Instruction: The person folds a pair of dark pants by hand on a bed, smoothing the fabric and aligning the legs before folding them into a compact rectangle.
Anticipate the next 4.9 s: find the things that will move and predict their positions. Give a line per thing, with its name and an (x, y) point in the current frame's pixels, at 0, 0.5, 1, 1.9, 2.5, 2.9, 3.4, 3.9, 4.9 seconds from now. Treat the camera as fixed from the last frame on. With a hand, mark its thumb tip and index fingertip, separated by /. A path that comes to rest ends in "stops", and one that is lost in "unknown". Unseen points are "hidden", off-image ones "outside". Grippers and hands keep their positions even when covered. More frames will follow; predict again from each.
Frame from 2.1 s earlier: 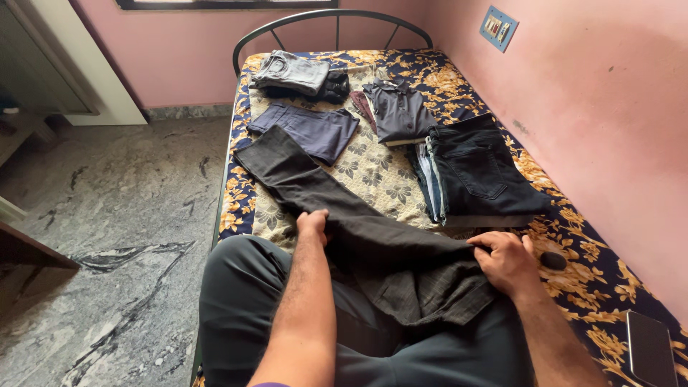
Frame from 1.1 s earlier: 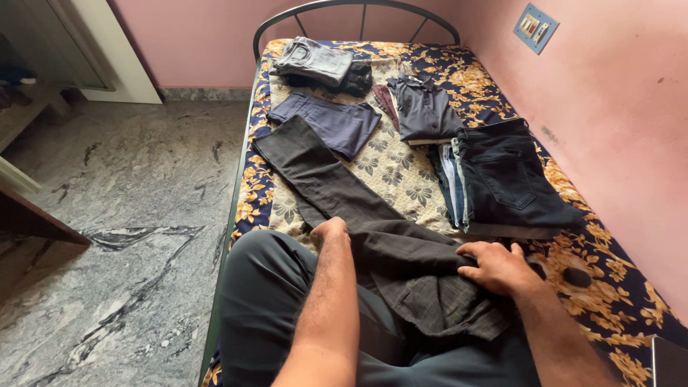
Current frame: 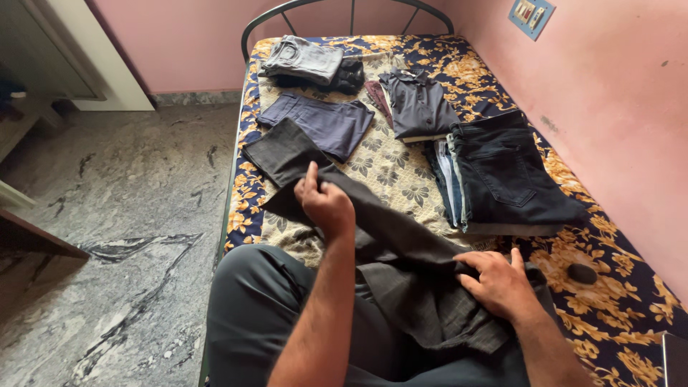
dark gray pants: (387, 239) (384, 238) (381, 232) (378, 236) stops
left hand: (322, 185)/(315, 163) (319, 178)/(317, 166) (325, 166)/(305, 149) (344, 220)/(333, 220) (323, 214)/(306, 220) (322, 215)/(306, 217) (333, 221)/(302, 214) (326, 203)/(308, 187) (311, 177)/(304, 169)
right hand: (461, 280)/(459, 257) (482, 272)/(475, 259) (488, 284)/(479, 268) (490, 288)/(482, 275) (491, 288)/(484, 274) (500, 282)/(493, 268) (514, 276)/(508, 262) (533, 273)/(522, 259) (542, 284)/(535, 271)

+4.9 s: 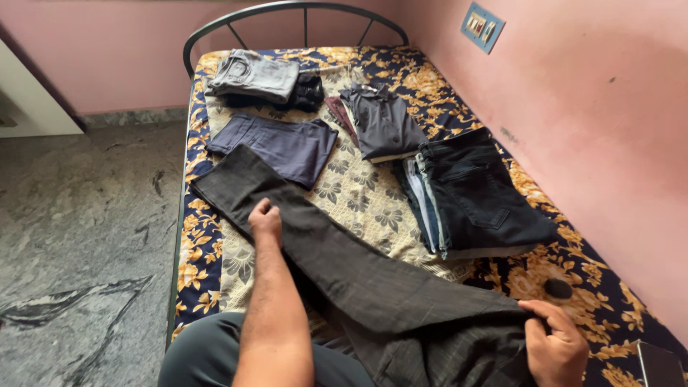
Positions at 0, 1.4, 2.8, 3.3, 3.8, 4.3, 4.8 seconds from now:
dark gray pants: (355, 274) (367, 282) (366, 287) (364, 284) (362, 284) (366, 286) (360, 273)
left hand: (277, 207)/(268, 198) (352, 305)/(326, 299) outside/(427, 340) (439, 382)/(410, 322) (419, 365)/(398, 332) (402, 380)/(418, 321) (407, 339)/(426, 319)
right hand: (535, 317)/(527, 304) (503, 309)/(505, 280) (520, 296)/(504, 286) (522, 291)/(505, 280) (516, 304)/(504, 285) (539, 332)/(501, 282) (499, 271)/(486, 265)

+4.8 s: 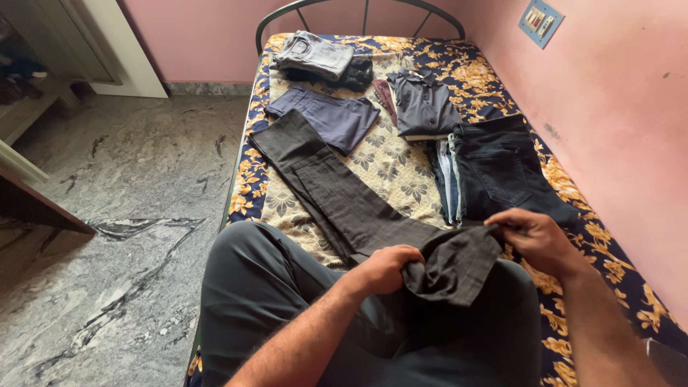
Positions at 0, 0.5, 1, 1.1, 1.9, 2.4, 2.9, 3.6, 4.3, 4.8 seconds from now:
dark gray pants: (372, 217) (360, 193) (333, 187) (330, 185) (332, 186) (334, 187) (335, 184) (331, 187) (326, 183) (344, 197)
left hand: (404, 276)/(424, 262) (367, 194)/(373, 194) (305, 177)/(293, 186) (306, 189)/(289, 197) (311, 180)/(291, 186) (299, 189)/(286, 189) (321, 201)/(305, 202) (308, 202)/(294, 203) (320, 200)/(310, 207) (369, 226)/(365, 236)
right hand: (499, 231)/(487, 225) (446, 151)/(466, 123) (394, 215)/(404, 195) (389, 210)/(401, 192) (371, 187)/(372, 178) (378, 189)/(382, 177) (370, 180)/(375, 173) (356, 171)/(352, 158) (357, 184)/(374, 183) (405, 210)/(412, 205)

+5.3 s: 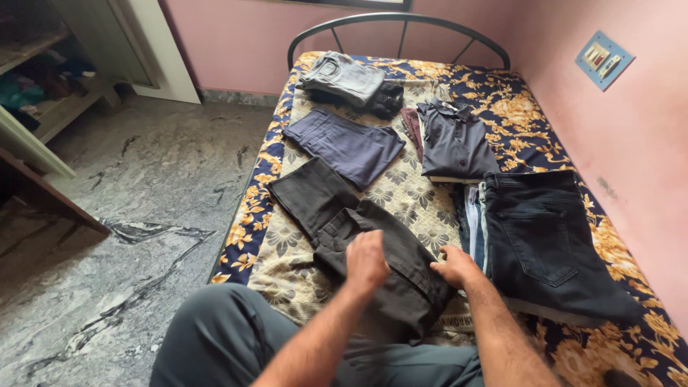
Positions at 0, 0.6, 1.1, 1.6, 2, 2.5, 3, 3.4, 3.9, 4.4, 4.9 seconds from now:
dark gray pants: (360, 249) (366, 256) (370, 251) (374, 248) (369, 251) (368, 252) (358, 245) (362, 246) (369, 250) (368, 247) (371, 241)
left hand: (379, 253)/(379, 235) (360, 215)/(356, 209) (357, 200)/(358, 194) (364, 190)/(366, 186) (365, 197)/(359, 186) (342, 206)/(331, 193) (329, 234)/(306, 233) (354, 252)/(328, 253) (379, 237)/(376, 232) (334, 240)/(358, 240) (365, 217)/(383, 218)
right hand: (432, 265)/(441, 248) (407, 242)/(413, 230) (408, 241)/(405, 233) (403, 235)/(398, 238) (409, 246)/(414, 250) (409, 249)/(423, 251) (408, 250)/(425, 235) (400, 269)/(426, 241) (418, 242)/(436, 239) (391, 258)/(412, 246) (391, 247)/(412, 236)

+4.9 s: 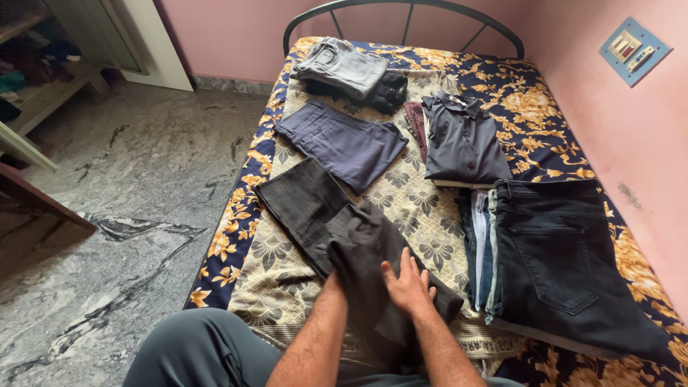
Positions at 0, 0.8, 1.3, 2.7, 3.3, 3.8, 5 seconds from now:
dark gray pants: (363, 253) (436, 320) (454, 356) (459, 356) (471, 382) stops
left hand: (358, 226)/(377, 226) outside/(561, 353) outside (346, 230)/(347, 221) (382, 335)/(398, 299) (385, 325)/(397, 321) (404, 332)/(406, 328)
right hand: (384, 262)/(409, 248) (610, 337)/(562, 307) outside outside outside outside outside

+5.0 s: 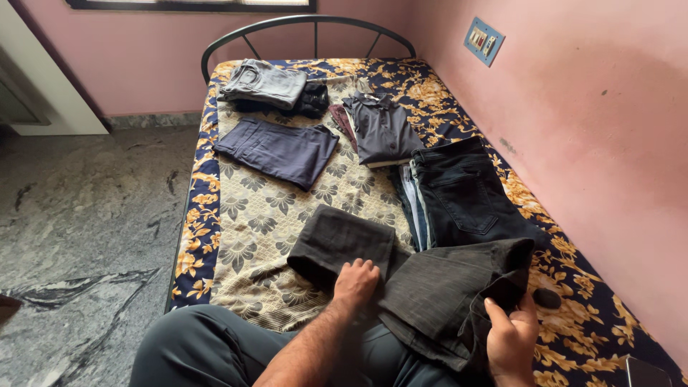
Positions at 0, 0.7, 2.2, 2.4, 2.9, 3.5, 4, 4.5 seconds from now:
dark gray pants: (421, 288) (425, 288) (360, 258) (352, 254) (349, 254) (345, 256) (345, 255) (310, 242)
left hand: (370, 279)/(371, 275) (370, 281)/(383, 279) (343, 239)/(354, 249) (310, 222)/(308, 233) (310, 234)/(307, 217) (308, 245)/(281, 248) (319, 256)/(298, 258) (272, 215)/(247, 205)
right hand: (489, 300)/(495, 279) (488, 298)/(495, 277) (370, 224)/(375, 211) (342, 243)/(352, 230) (369, 240)/(376, 218) (363, 233)/(375, 210) (366, 243)/(378, 221) (343, 247)/(349, 239)

